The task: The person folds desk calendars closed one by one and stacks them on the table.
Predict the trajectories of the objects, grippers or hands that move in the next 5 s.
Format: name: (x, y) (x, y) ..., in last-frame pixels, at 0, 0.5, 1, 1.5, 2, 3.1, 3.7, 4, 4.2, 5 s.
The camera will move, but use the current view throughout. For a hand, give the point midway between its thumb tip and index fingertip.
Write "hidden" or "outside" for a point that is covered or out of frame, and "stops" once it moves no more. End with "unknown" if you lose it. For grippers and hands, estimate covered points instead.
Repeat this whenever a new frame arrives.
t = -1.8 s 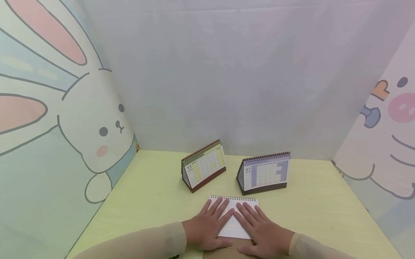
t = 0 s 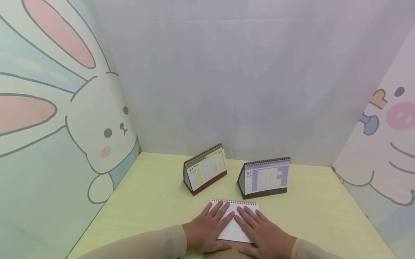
right hand: (236, 236) (236, 235) (236, 235) (236, 232) (238, 231) (246, 220) (251, 218) (252, 217) (254, 218) (256, 223)

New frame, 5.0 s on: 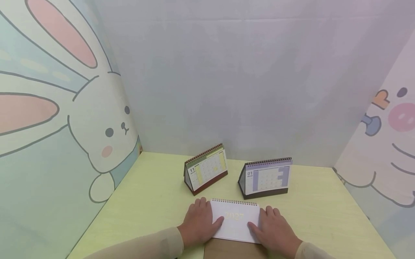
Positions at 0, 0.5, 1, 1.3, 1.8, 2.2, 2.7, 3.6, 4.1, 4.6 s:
white 2027 desk calendar: (235, 229) (235, 228) (236, 228) (236, 228) (236, 227) (236, 226) (237, 225) (237, 221) (235, 220) (231, 219)
left hand: (216, 216) (216, 216) (216, 214) (214, 211) (215, 210) (215, 209) (214, 207) (213, 201) (211, 198) (207, 196)
right hand: (256, 223) (256, 223) (256, 222) (256, 220) (259, 216) (261, 214) (263, 211) (264, 204) (262, 203) (258, 202)

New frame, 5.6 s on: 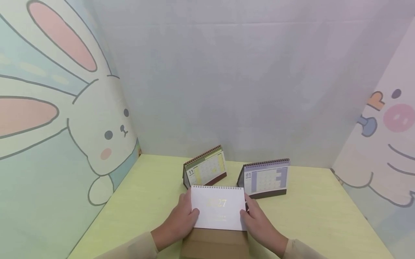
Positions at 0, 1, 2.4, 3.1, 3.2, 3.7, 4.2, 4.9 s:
white 2027 desk calendar: (217, 220) (207, 220) (194, 222) (192, 224) stops
left hand: (193, 198) (182, 198) (170, 201) (169, 204) (169, 204) (168, 207) (168, 209) (168, 211)
right hand: (243, 202) (231, 201) (219, 205) (215, 209) (213, 210) (210, 215) (208, 218) (208, 220)

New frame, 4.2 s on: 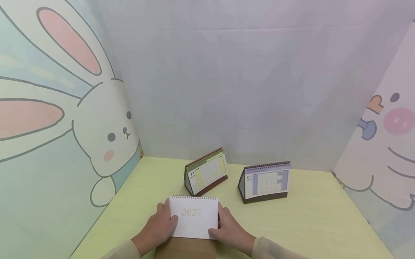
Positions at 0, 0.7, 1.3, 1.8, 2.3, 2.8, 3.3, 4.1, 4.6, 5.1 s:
left hand: (169, 211) (169, 212) (169, 215) (169, 216) (169, 216) (169, 216) (176, 210) (210, 198) (223, 187) (228, 182)
right hand: (209, 220) (209, 222) (211, 225) (212, 226) (211, 226) (212, 226) (219, 219) (239, 197) (265, 177) (288, 173)

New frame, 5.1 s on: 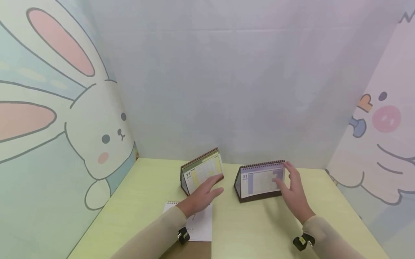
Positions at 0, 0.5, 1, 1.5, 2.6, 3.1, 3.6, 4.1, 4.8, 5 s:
left hand: (224, 182) (230, 179) (236, 179) (238, 181) (239, 178) (240, 175) (238, 173) (238, 170) (237, 166) (237, 165)

